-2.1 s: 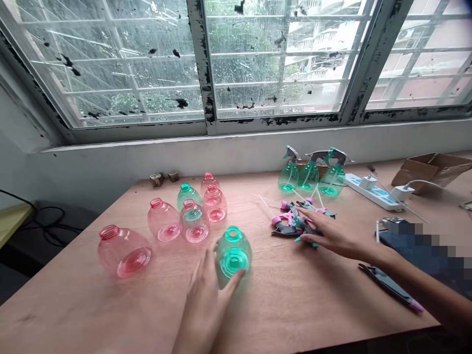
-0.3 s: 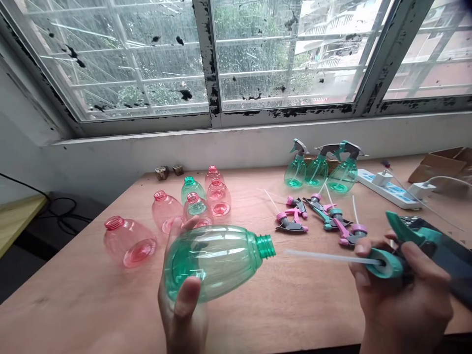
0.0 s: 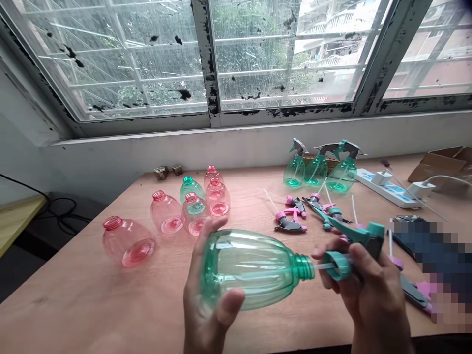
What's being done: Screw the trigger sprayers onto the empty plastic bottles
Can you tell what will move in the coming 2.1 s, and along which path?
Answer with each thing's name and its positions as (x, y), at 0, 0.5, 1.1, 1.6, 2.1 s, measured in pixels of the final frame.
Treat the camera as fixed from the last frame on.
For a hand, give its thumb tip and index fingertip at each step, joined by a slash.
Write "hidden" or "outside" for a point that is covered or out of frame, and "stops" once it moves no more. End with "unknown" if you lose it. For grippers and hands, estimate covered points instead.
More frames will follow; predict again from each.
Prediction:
green plastic bottle: (251, 269) (248, 266) (264, 260) (272, 253) (245, 260)
teal and grey trigger sprayer: (355, 252) (331, 250) (373, 278) (379, 272) (341, 310)
left hand: (237, 278)/(214, 226) (247, 279)/(214, 226) (254, 332)/(219, 226) (241, 276)/(225, 232) (216, 252)/(224, 232)
right hand: (347, 242)/(332, 246) (301, 273)/(299, 249) (311, 282)/(311, 259) (320, 276)/(321, 249) (287, 281)/(288, 263)

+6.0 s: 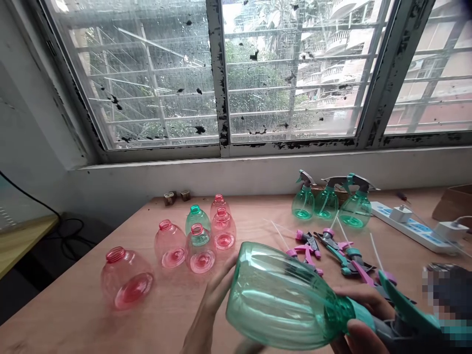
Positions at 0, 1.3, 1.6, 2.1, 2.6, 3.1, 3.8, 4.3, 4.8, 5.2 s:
green plastic bottle: (284, 298) (318, 314) (324, 291) (309, 282) (305, 281) (307, 286) (292, 293) (298, 297) (305, 299) (299, 306)
teal and grey trigger sprayer: hidden hidden outside (462, 338) (458, 338) (464, 349) outside outside outside outside
left hand: (236, 278)/(238, 259) (310, 350)/(267, 293) outside/(269, 273) (304, 334)/(263, 264) (299, 329)/(264, 262) (297, 352)/(259, 271) (281, 343)/(252, 267) (287, 352)/(248, 265) (289, 353)/(253, 271) (281, 351)/(253, 279)

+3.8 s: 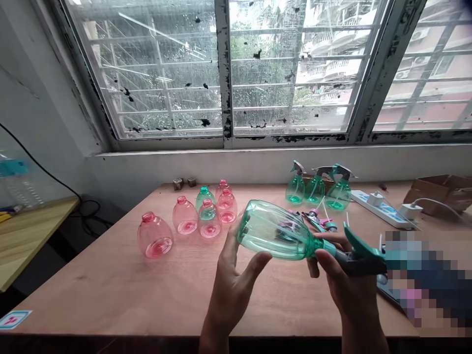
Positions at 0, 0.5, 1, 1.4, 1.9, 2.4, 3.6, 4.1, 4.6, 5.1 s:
teal and grey trigger sprayer: (360, 258) (363, 258) (367, 255) (367, 266) (368, 260) (364, 258) (366, 269) (359, 275) (358, 273) (359, 268)
right hand: (313, 247)/(314, 237) (319, 245)/(317, 236) (324, 245)/(321, 238) (318, 251)/(321, 239) (319, 246)/(321, 236) (315, 247)/(314, 239) (318, 252)/(320, 242) (310, 255)/(317, 242) stops

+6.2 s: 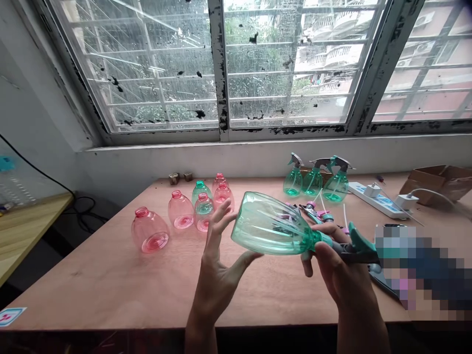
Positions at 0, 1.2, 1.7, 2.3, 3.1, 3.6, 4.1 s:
green plastic bottle: (271, 225) (265, 226) (263, 228) (266, 227) (271, 243) (251, 240) (239, 235)
teal and grey trigger sprayer: (354, 250) (352, 274) (351, 275) (348, 260) (355, 267) (327, 288) (329, 287)
left hand: (261, 249)/(238, 211) (253, 240)/(237, 209) (249, 246)/(236, 211) (255, 246)/(239, 215) (253, 276)/(231, 222) (229, 225)/(234, 222) (215, 224)/(226, 218)
right hand: (312, 241)/(308, 233) (299, 252)/(308, 239) (297, 255)/(307, 240) (303, 249)/(309, 236) (316, 259)/(312, 244) (289, 261)/(287, 247) (285, 264)/(289, 248)

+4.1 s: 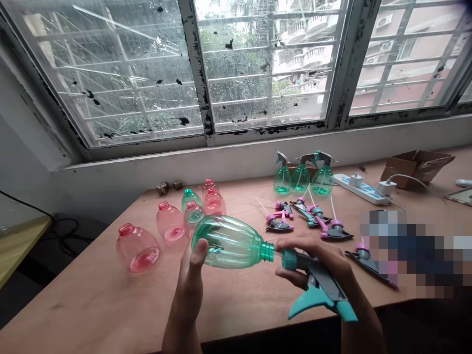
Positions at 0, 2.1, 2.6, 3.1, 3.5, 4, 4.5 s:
green plastic bottle: (229, 243) hidden (229, 251) (230, 249) (217, 243) (197, 259) (202, 248)
teal and grey trigger sprayer: (319, 285) hidden hidden (312, 282) (303, 270) (286, 272) (285, 262)

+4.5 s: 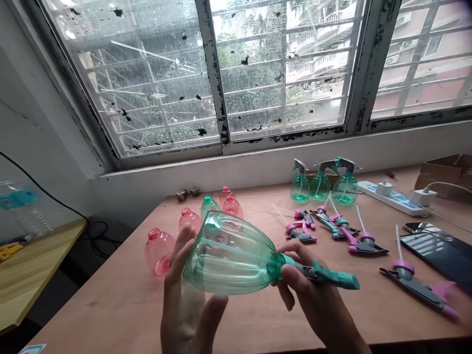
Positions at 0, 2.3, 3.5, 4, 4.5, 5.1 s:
green plastic bottle: (232, 254) (294, 186) (286, 192) stops
teal and grey trigger sprayer: (319, 273) (299, 154) (286, 168) stops
pink plastic bottle: (159, 253) (159, 253) hidden (299, 299) (263, 256) (222, 247)
pink and grey trigger sprayer: (300, 236) (300, 236) (300, 236) (300, 236) (314, 264) (405, 274)
left hand: (220, 274)/(194, 240) (227, 242)/(215, 225) unknown
right hand: (276, 267)/(274, 264) (292, 162)/(299, 165) (300, 207)/(300, 199) (314, 247)/(309, 228) (304, 271)/(297, 247) (410, 254)/(372, 244)

